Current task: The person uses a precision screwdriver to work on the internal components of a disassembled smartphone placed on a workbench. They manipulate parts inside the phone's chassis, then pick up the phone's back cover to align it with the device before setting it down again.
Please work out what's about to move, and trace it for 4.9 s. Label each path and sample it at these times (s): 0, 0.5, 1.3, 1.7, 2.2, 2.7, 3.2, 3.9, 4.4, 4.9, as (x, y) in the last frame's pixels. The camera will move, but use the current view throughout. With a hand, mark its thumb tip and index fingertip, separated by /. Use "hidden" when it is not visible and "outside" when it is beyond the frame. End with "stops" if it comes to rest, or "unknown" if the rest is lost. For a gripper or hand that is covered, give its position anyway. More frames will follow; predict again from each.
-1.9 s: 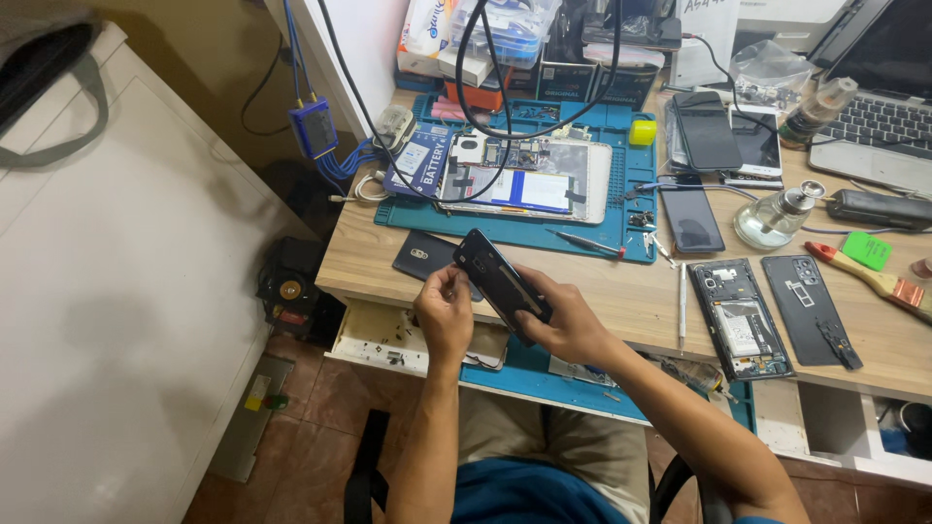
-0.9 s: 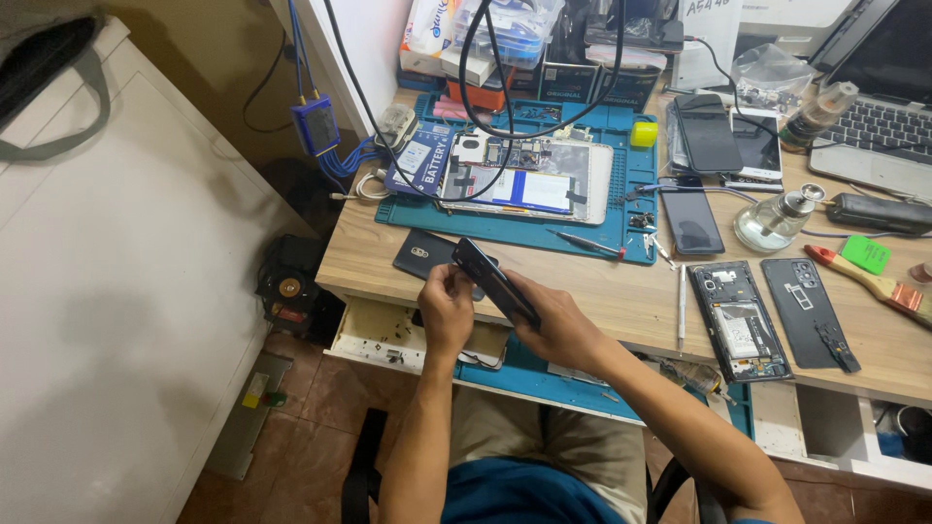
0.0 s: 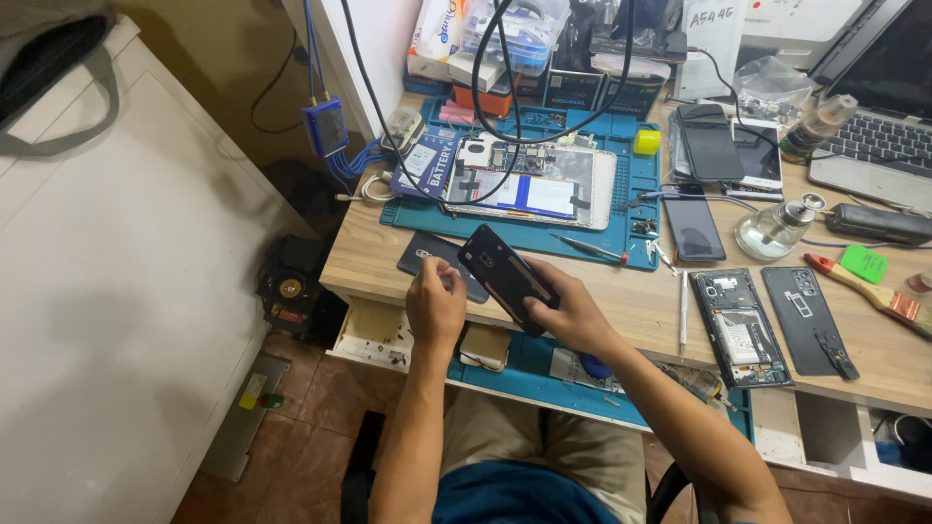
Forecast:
black smartphone chassis without back cover: (510, 281) (515, 291) (511, 301) (505, 300) (535, 285) (555, 278) (545, 284) (554, 297) (591, 306) (590, 313)
left hand: (451, 276)/(446, 271) (473, 254)/(474, 242) (474, 264)/(475, 259) (465, 260)/(466, 257) (450, 261)/(452, 258) (454, 266)/(460, 254) (389, 245)/(419, 218) (519, 281)/(517, 257) (572, 356)/(572, 328) (600, 369)/(593, 371)
right hand: (526, 300)/(515, 253) (526, 310)/(514, 267) (526, 320)/(507, 278) (521, 317)/(503, 276) (542, 303)/(531, 257) (564, 298)/(556, 254) (557, 300)/(549, 257) (571, 312)/(561, 271) (594, 272)/(599, 248) (563, 287)/(549, 270)

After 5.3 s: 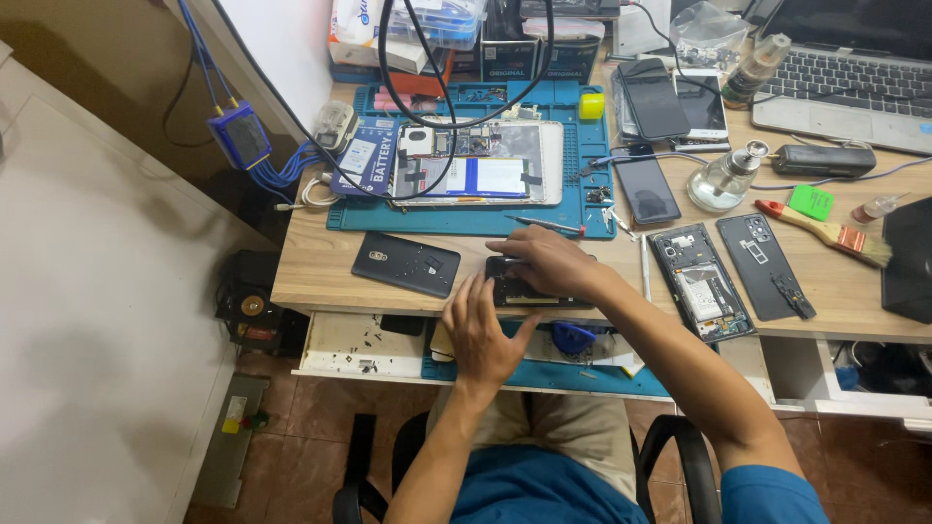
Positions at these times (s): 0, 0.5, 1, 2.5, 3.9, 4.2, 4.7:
precision screwdriver with red cap: (550, 224) (550, 225) (535, 249) (496, 238) stops
left hand: (544, 315)/(493, 279) (531, 308)/(494, 279) stops
right hand: (513, 269)/(492, 249) (541, 220)/(533, 215) (541, 257)/(531, 243) (507, 242)/(491, 227) (515, 240)/(488, 213) (516, 244)/(486, 215) (519, 244)/(495, 224)

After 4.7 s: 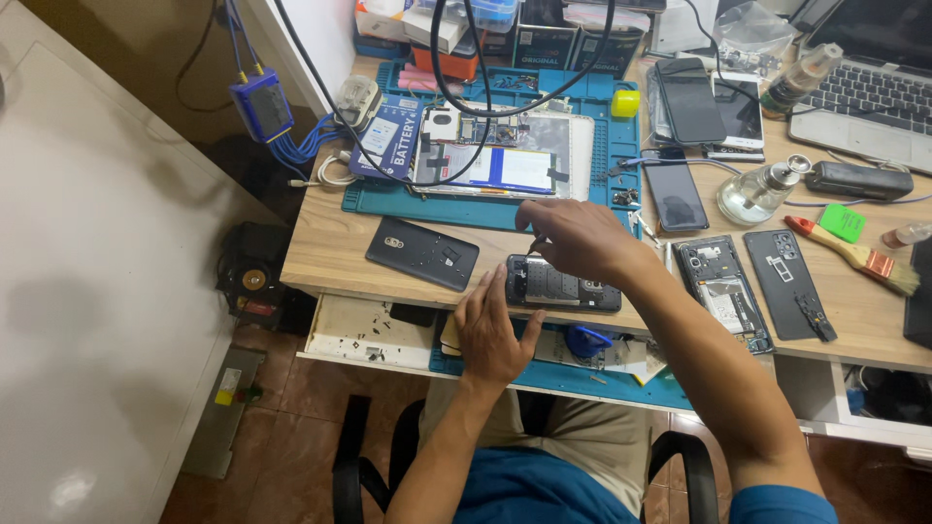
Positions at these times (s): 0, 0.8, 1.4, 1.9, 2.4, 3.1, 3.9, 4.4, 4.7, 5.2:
precision screwdriver with red cap: (532, 237) (532, 242) (517, 241) (512, 235) (511, 233) (511, 236) (510, 235) (510, 237) (525, 241) (545, 261)
right hand: (545, 245)/(522, 222) (535, 242)/(533, 241) (520, 248)/(519, 240) (523, 241)/(505, 223) (514, 247)/(501, 215) (515, 249)/(509, 222) (523, 240)/(501, 212) (522, 243)/(501, 216) (529, 245)/(515, 226) (548, 265)/(544, 259)

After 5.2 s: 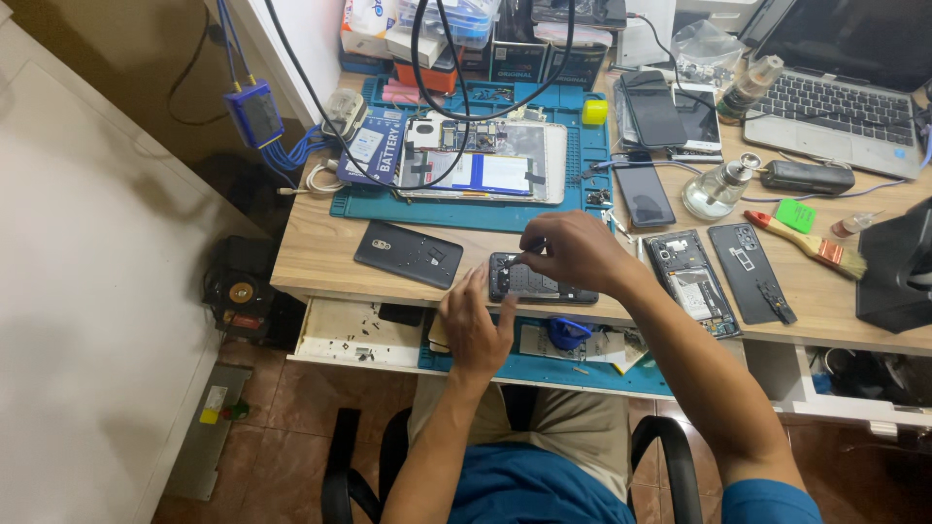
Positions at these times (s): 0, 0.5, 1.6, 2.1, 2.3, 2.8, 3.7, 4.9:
precision screwdriver with red cap: (524, 253) (531, 257) (508, 253) (502, 252) (497, 253) (500, 249) (501, 248) (509, 248)
left hand: (514, 295)/(485, 270) (492, 287)/(489, 290) (494, 288)/(491, 288) (486, 293)/(486, 293) (429, 274)/(429, 271) (458, 281)/(457, 276) (512, 299)/(493, 283) (512, 299)/(493, 285)
right hand: (527, 256)/(523, 251) (533, 256)/(532, 252) (516, 257)/(519, 258) (512, 265)/(495, 242) (506, 261)/(491, 242) (508, 254)/(503, 244) (505, 255)/(508, 242) (514, 250)/(511, 236)

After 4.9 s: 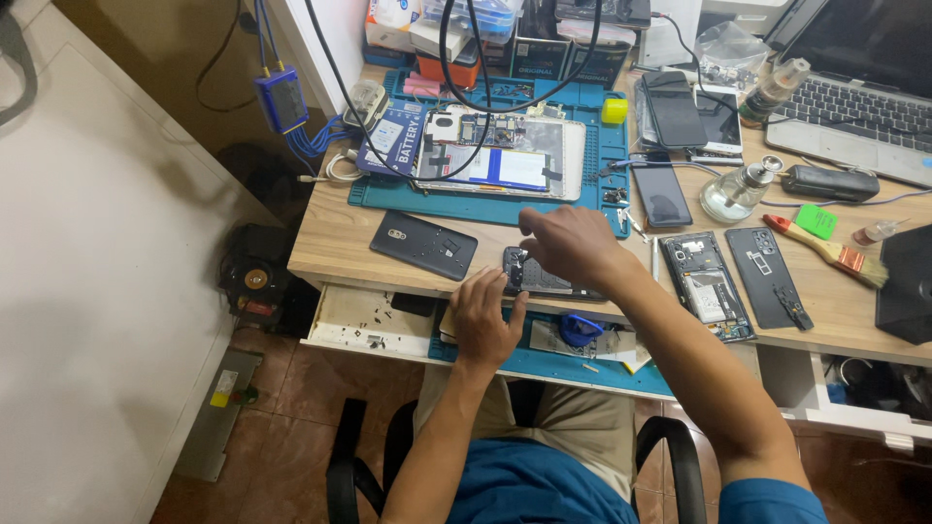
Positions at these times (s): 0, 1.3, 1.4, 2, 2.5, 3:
precision screwdriver with red cap: (526, 242) (511, 249) (512, 245) (507, 240) (514, 243) (506, 244)
right hand: (531, 244)/(529, 230) (518, 254)/(504, 243) (519, 254)/(508, 235) (515, 258)/(502, 231) (520, 250)/(512, 237) (511, 252)/(505, 238)

